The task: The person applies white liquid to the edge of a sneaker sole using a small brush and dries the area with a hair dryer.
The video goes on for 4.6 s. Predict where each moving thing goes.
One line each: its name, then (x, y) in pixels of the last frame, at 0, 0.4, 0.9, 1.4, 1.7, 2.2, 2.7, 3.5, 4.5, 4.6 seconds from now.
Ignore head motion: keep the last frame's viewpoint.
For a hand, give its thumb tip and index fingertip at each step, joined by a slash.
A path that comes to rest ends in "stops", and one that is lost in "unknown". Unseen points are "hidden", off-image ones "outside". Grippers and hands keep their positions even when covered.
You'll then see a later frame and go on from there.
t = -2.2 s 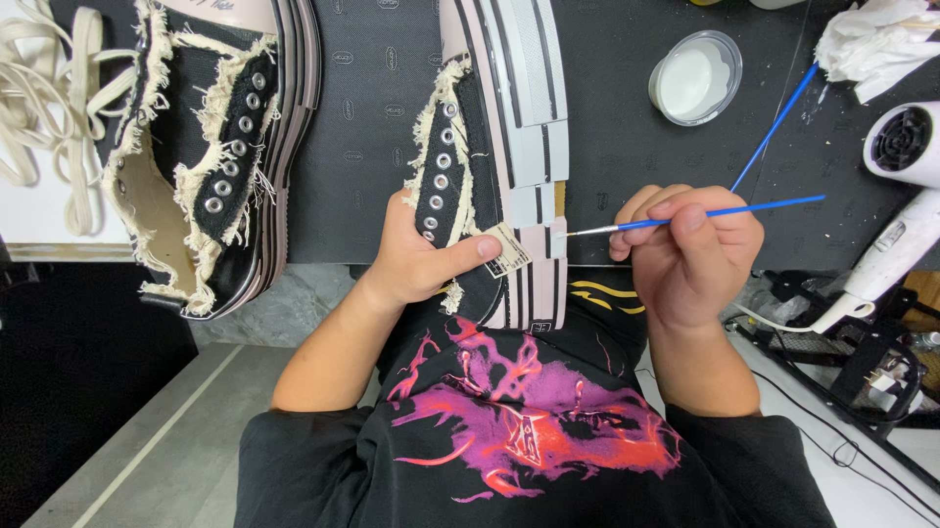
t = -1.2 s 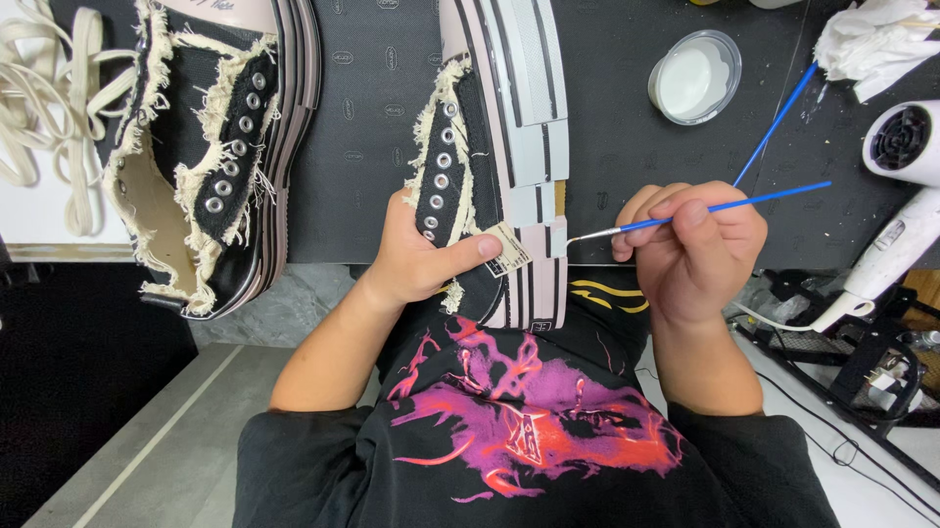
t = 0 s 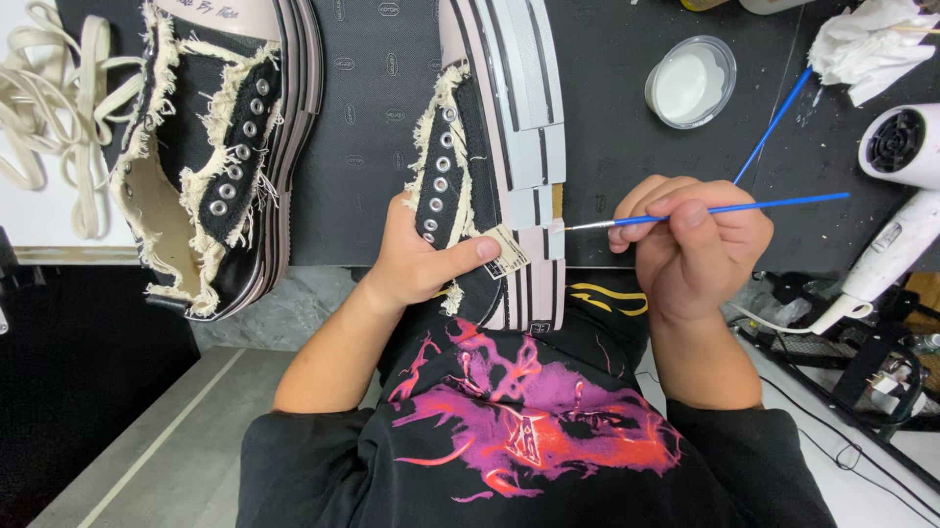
blue-handled paintbrush: (705, 211) (707, 221) (711, 246) (716, 268) (712, 268) (711, 269) (709, 276) (713, 242) stops
right hand: (695, 207)/(655, 217) (695, 214)/(658, 225) (695, 237)/(663, 232) (694, 259)/(661, 244) (688, 256)/(658, 242) (682, 259)/(657, 244) (675, 265)/(650, 255) (691, 233)/(657, 243) (692, 228)/(659, 226) (699, 226)/(665, 230)

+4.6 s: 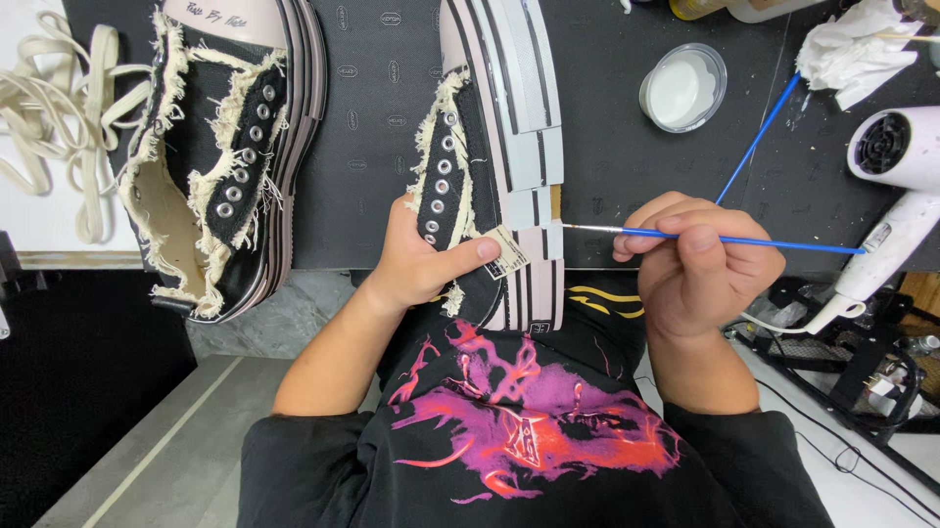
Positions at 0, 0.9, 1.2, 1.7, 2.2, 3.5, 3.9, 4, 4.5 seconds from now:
blue-handled paintbrush: (714, 239) (729, 223) (791, 146) (775, 137) (793, 133) (702, 254) stops
right hand: (696, 227)/(662, 232) (736, 217)/(697, 218) (760, 119)/(754, 120) (744, 116)/(735, 116) (767, 113)/(759, 108) (684, 254)/(666, 244) (675, 252)/(662, 245) stops

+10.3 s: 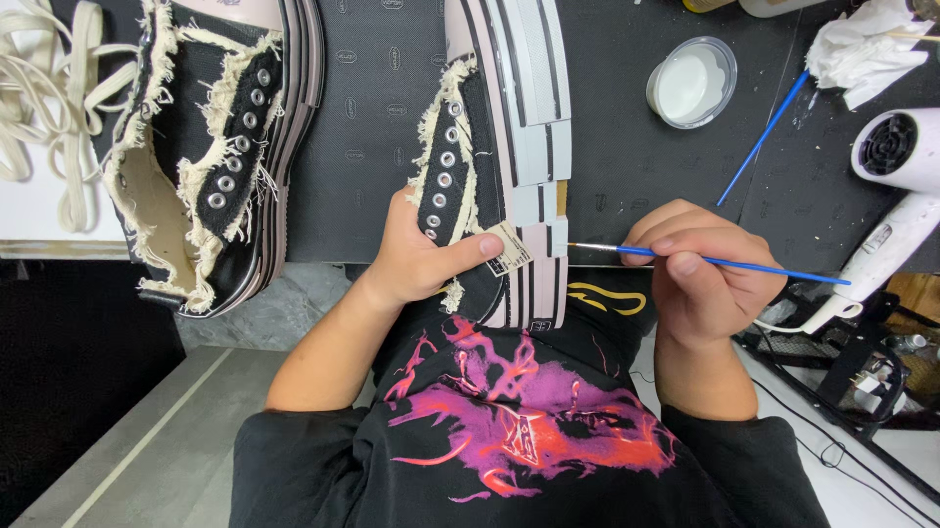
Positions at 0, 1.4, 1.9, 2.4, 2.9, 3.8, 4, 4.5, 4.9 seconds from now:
blue-handled paintbrush: (708, 260) (706, 266) (779, 231) (824, 124) (830, 126) (720, 254) stops
right hand: (678, 258)/(663, 248) (671, 260)/(658, 251) (773, 215)/(748, 213) (793, 97)/(779, 99) (808, 102)/(790, 108) (696, 253)/(672, 243) (694, 249)/(670, 243) (693, 258)/(669, 244) (699, 252)/(676, 242)

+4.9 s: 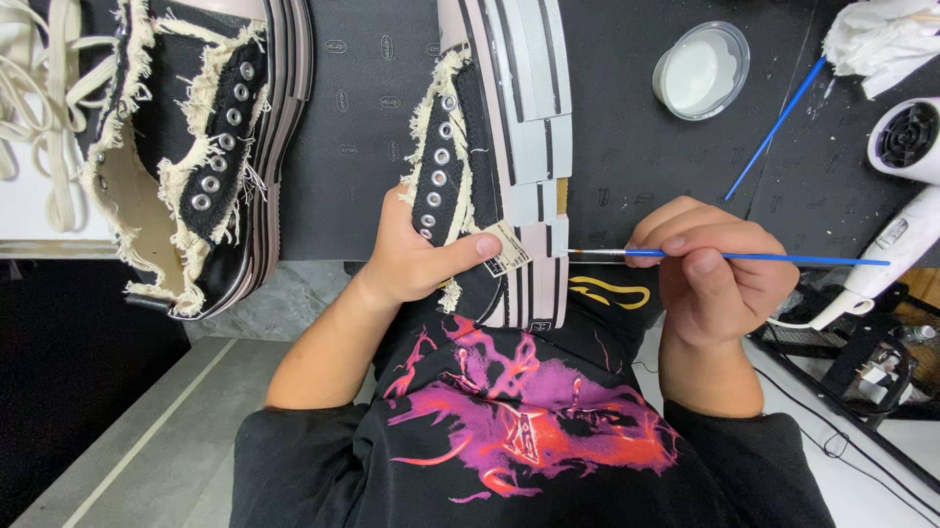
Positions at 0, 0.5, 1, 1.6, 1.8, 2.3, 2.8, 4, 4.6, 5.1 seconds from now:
blue-handled paintbrush: (728, 257) (731, 251) (735, 249) (738, 246) (741, 250) (740, 256) (743, 256) (740, 291) (739, 296) (738, 301)
right hand: (704, 252)/(679, 240) (708, 248)/(683, 238) (713, 245)/(687, 235) (717, 239)/(689, 232) (717, 244)/(688, 237) (713, 251)/(687, 240) (712, 252)/(686, 241) (702, 275)/(684, 255) (698, 278)/(681, 258) (694, 279)/(676, 261)

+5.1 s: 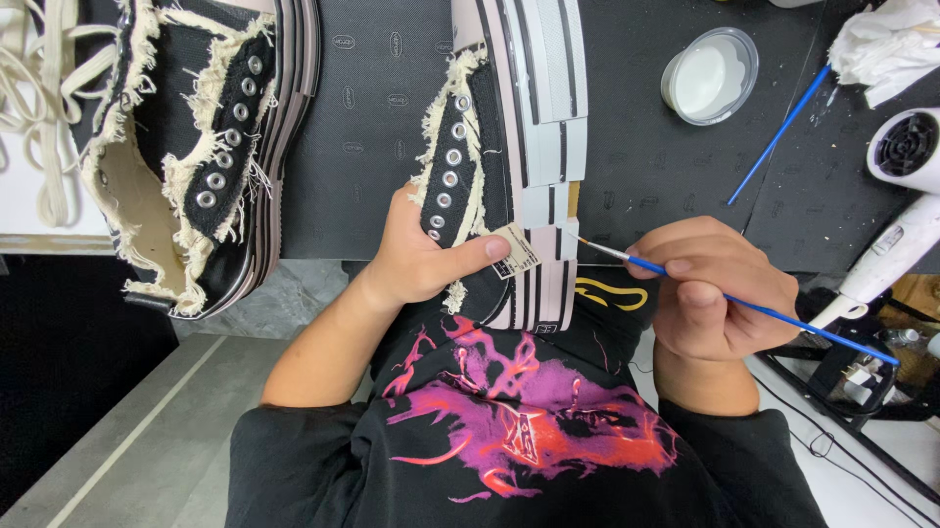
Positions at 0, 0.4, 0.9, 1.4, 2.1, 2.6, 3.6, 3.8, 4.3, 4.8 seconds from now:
blue-handled paintbrush: (737, 301) (738, 300) (739, 304) (739, 300) (738, 294) (735, 293) (736, 298) (740, 285) (748, 255) (746, 264)
right hand: (695, 279)/(676, 261) (699, 279)/(679, 261) (701, 284)/(680, 263) (703, 281)/(684, 263) (703, 278)/(681, 257) (699, 278)/(679, 259) (692, 282)/(670, 267) (705, 272)/(678, 259) (725, 252)/(687, 244) (721, 261)/(684, 251)

